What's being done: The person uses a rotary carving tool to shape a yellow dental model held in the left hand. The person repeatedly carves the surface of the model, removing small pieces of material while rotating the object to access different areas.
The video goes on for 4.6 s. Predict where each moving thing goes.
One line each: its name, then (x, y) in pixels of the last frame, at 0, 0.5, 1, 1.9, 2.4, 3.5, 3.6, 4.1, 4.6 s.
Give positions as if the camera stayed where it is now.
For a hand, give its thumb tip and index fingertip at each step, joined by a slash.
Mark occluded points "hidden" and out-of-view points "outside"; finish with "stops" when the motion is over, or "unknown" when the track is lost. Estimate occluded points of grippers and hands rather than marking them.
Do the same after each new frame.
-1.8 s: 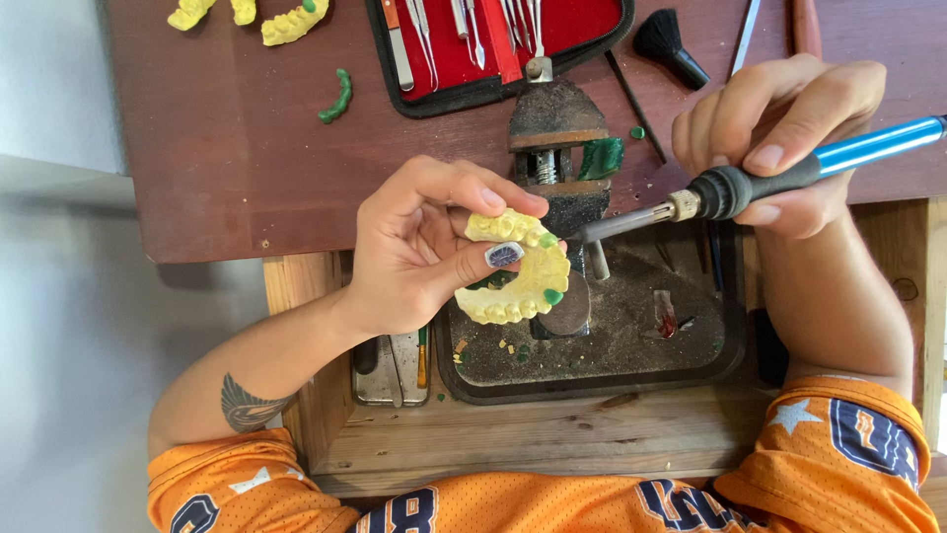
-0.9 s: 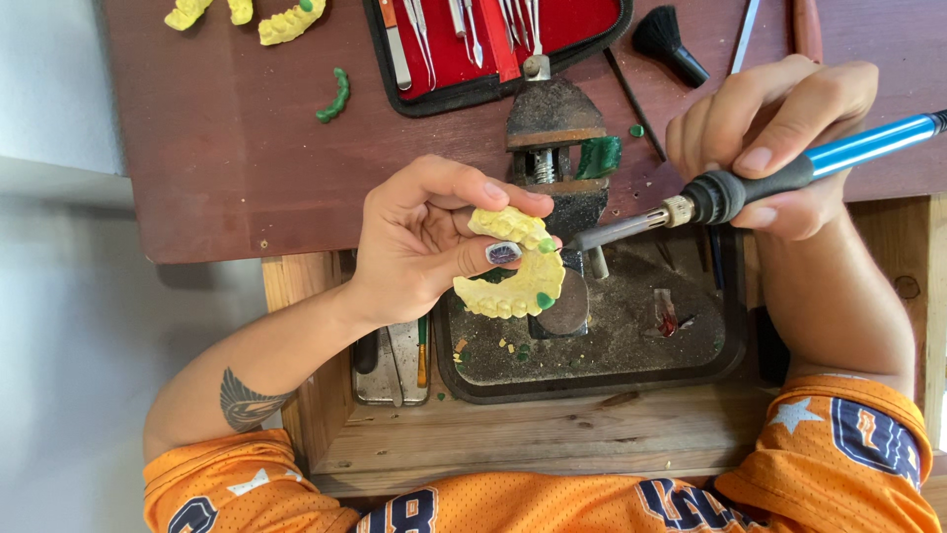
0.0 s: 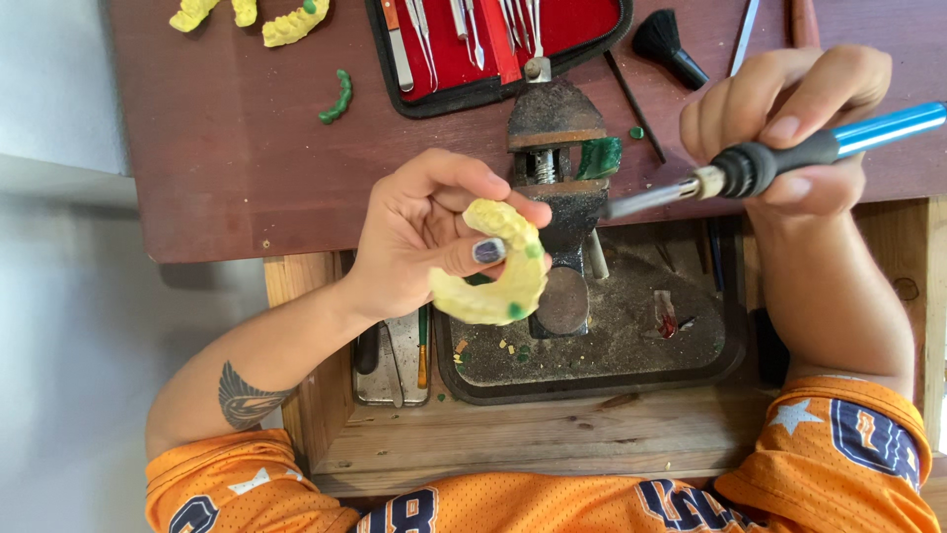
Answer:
yellow dental model with green wax: (512, 277) (479, 301) (483, 287) (500, 272) (470, 243) (518, 237) (520, 239) (520, 235) (514, 214)
blue pen-shaped tool with metal tip: (775, 160) (792, 145) (826, 126) (844, 105) (829, 91) (813, 101) stops
left hand: (495, 247)/(501, 195) (470, 268)/(511, 219) (470, 263)/(492, 210) (491, 261)/(497, 194) (453, 232)/(439, 168) (526, 273)/(518, 226) (530, 270)/(517, 228) (530, 259)/(514, 218) (541, 269)/(531, 228)
right hand: (777, 189)/(786, 138) (797, 174)/(806, 119) (838, 144)/(830, 98) (846, 143)/(848, 79) (844, 108)/(827, 70) (830, 120)/(815, 79) stops

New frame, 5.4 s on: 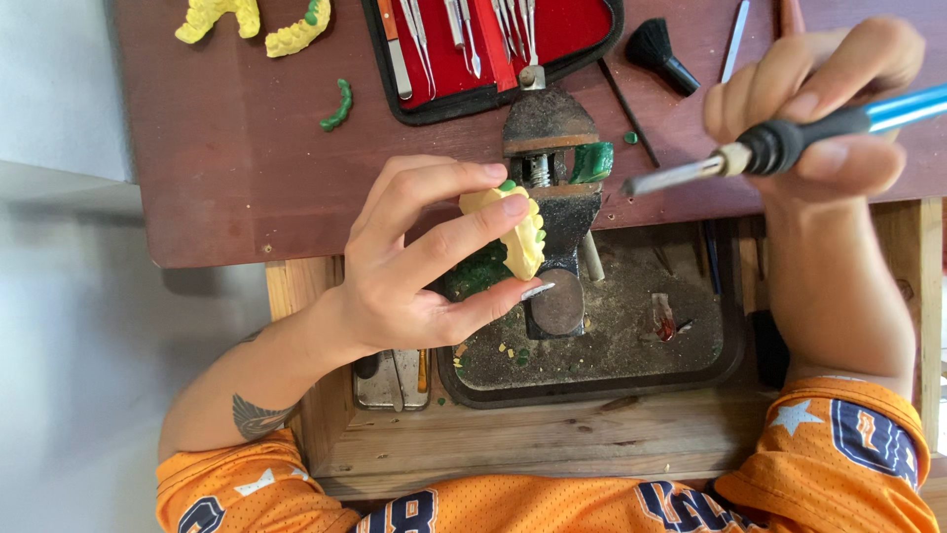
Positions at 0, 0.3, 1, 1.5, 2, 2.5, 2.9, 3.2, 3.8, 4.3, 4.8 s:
blue pen-shaped tool with metal tip: (805, 138) (733, 180) (725, 181) (725, 179) (727, 177) (727, 178) (730, 176) (725, 178) (729, 177) (818, 110) (801, 114)
right hand: (812, 159)/(810, 109) (740, 203)/(732, 161) (730, 203)/(723, 162) (730, 201)/(723, 160) (734, 200)/(728, 158) (733, 200)/(725, 159) (734, 198)/(727, 157) (732, 200)/(727, 159) (736, 199)/(727, 158) (833, 132)/(828, 85) (811, 134)/(809, 88)

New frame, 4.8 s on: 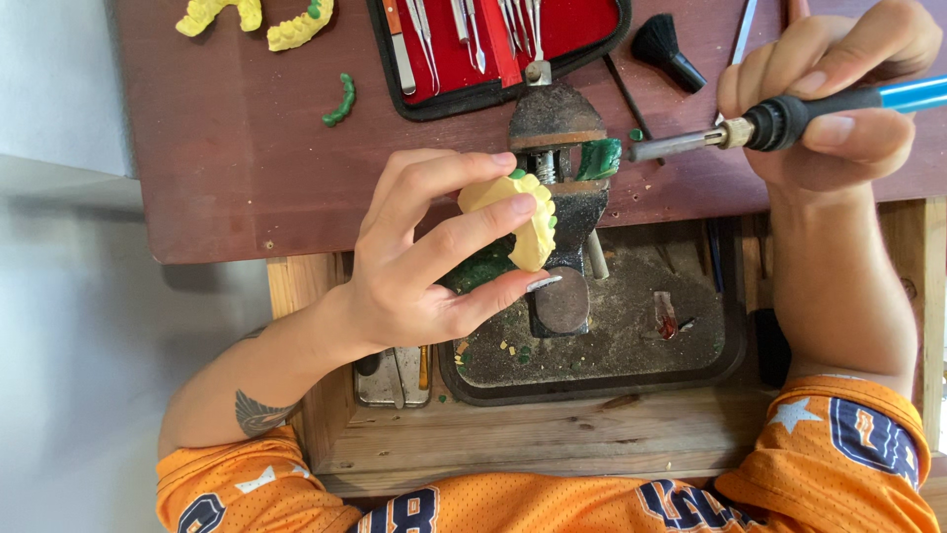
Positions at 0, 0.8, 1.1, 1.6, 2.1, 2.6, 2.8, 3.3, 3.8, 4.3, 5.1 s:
blue pen-shaped tool with metal tip: (809, 114) (808, 114) (807, 115) (806, 115) (805, 115) (754, 181) (738, 186) stops
left hand: (544, 268)/(522, 208) (545, 266)/(522, 208) (546, 268)/(523, 210) (547, 268)/(523, 210) (547, 268)/(523, 210) (524, 286)/(524, 215) (508, 292)/(524, 215) stops
right hand: (819, 134)/(817, 87) (820, 133)/(816, 91) (817, 134)/(813, 92) (818, 138)/(816, 91) (817, 136)/(816, 90) (758, 210)/(758, 160) (739, 214)/(737, 173) stops

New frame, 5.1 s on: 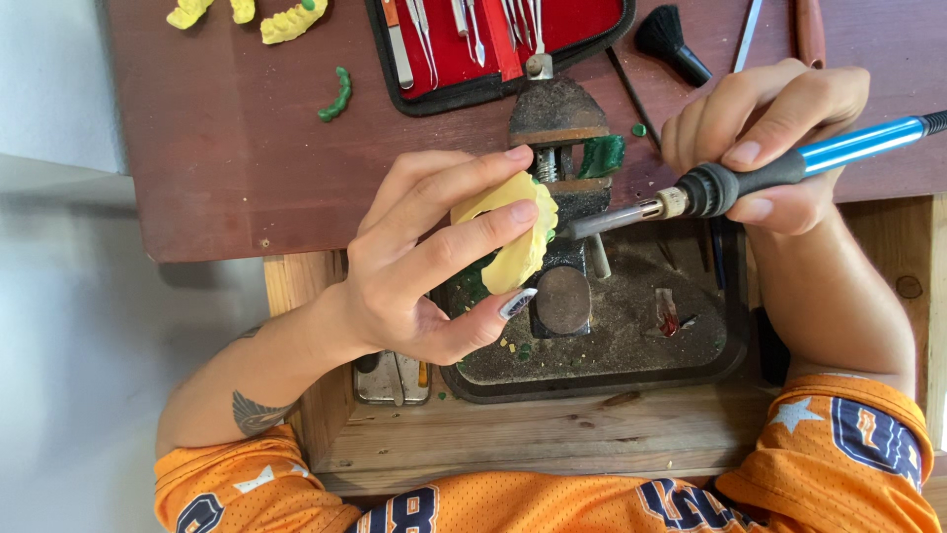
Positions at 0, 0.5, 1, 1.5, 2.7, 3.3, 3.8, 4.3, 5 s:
yellow dental model with green wax: (518, 234) (519, 234) (519, 233) (520, 227) (528, 220) (528, 219) (527, 219) (527, 217) (522, 226)
blue pen-shaped tool with metal tip: (741, 181) (743, 176) (743, 175) (786, 144) (821, 105) (819, 104) (817, 103) (817, 101) (791, 161)
left hand: (508, 292)/(526, 217) (505, 291)/(527, 214) (507, 290)/(525, 215) (518, 288)/(508, 212) (536, 266)/(523, 199) (536, 266)/(523, 199) (536, 266)/(523, 199) (539, 264)/(523, 199) (524, 273)/(522, 205)
right hand: (741, 208)/(740, 166) (745, 204)/(746, 158) (747, 204)/(744, 158) (793, 171)/(800, 111) (837, 127)/(826, 83) (837, 121)/(820, 83) (836, 116)/(820, 82) (834, 109)/(819, 78) (790, 193)/(803, 124)

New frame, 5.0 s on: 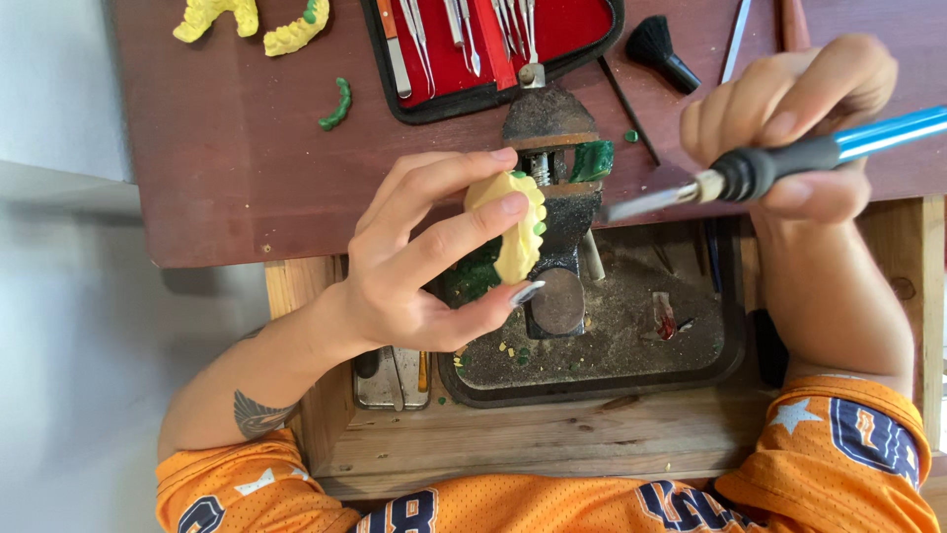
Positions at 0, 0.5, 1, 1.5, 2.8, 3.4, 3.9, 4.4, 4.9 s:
blue pen-shaped tool with metal tip: (775, 163) (727, 186) (718, 188) (718, 189) (721, 184) (721, 184) (745, 165) (817, 114) (804, 110)
left hand: (518, 274)/(514, 208) (464, 302)/(514, 208) (462, 303)/(516, 207) (465, 306)/(518, 207) (465, 307)/(518, 207) (467, 311)/(518, 207) (465, 311)/(516, 207) (507, 290)/(487, 192) (538, 266)/(519, 193)
right hand: (775, 194)/(785, 127) (724, 216)/(728, 166) (716, 222)/(722, 174) (716, 223)/(721, 175) (717, 217)/(726, 169) (718, 215)/(727, 167) (746, 204)/(754, 145) (826, 140)/(826, 86) (818, 124)/(805, 89)

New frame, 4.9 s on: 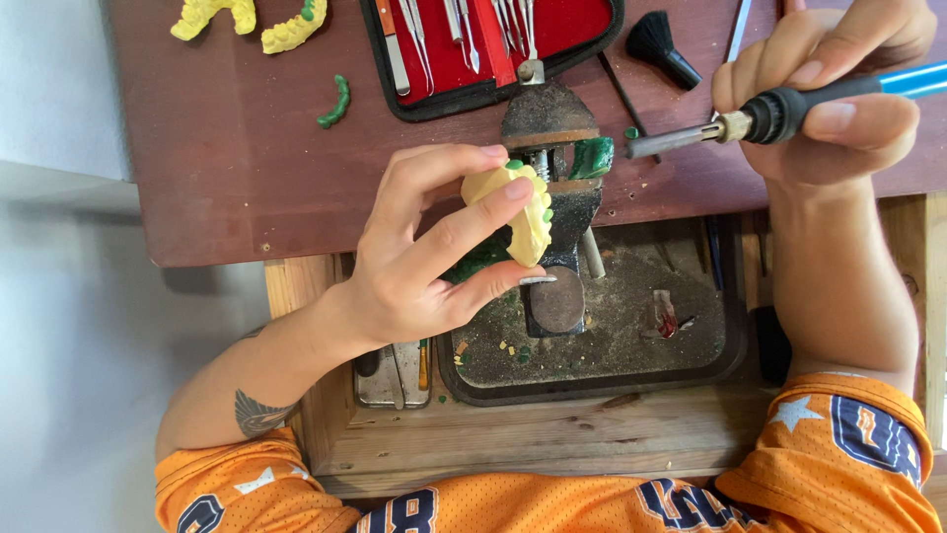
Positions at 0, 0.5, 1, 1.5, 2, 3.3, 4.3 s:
yellow dental model with green wax: (522, 216) (523, 217) (522, 216) (522, 216) (521, 215) (504, 238) (506, 239)
blue pen-shaped tool with metal tip: (806, 107) (803, 108) (807, 107) (806, 108) (806, 107) (723, 189) (724, 190)
left hand: (538, 264)/(519, 191) (542, 269)/(520, 189) (541, 267)/(520, 186) (544, 266)/(520, 186) (544, 270)/(521, 187) (482, 301)/(489, 233) (484, 305)/(490, 236)
right hand: (821, 121)/(808, 86) (819, 121)/(805, 86) (821, 123)/(814, 85) (821, 123)/(817, 83) (821, 123)/(814, 85) (718, 224)/(732, 173) (717, 223)/(736, 175)

